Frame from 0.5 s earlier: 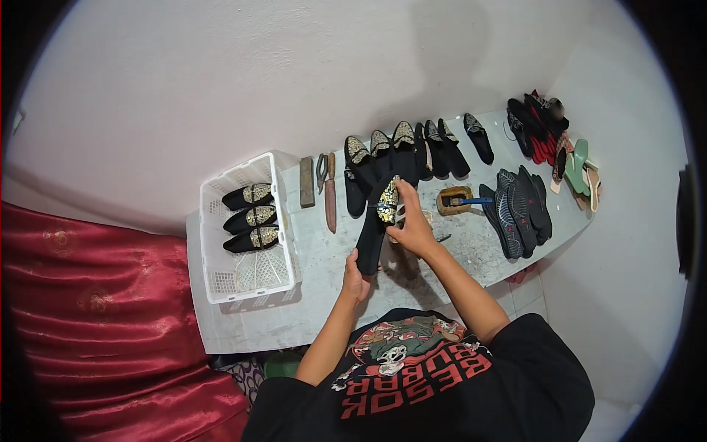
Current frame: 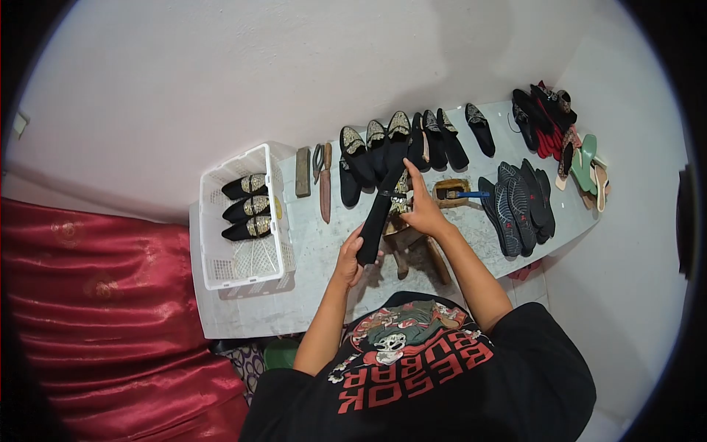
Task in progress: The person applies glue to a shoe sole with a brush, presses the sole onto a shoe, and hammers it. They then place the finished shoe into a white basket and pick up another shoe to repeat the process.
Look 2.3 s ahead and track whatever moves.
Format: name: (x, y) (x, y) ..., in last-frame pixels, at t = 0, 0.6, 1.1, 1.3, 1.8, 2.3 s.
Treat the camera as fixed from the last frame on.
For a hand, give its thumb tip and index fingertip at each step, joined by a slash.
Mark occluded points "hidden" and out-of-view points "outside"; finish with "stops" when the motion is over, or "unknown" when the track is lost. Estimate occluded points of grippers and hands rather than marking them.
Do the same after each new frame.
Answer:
black shoe with gold patterned upper: (383, 212) (421, 201) (396, 212) (387, 217) (381, 223) (382, 223)
left hand: (360, 238)/(369, 225) (405, 216)/(405, 198) (375, 238)/(372, 207) (345, 225)/(340, 210) (341, 235)/(340, 225) (341, 239)/(359, 240)
right hand: (402, 212)/(406, 160) (435, 204)/(462, 170) (407, 229)/(434, 202) (404, 240)/(421, 215) (416, 207)/(419, 204) (414, 207)/(418, 203)

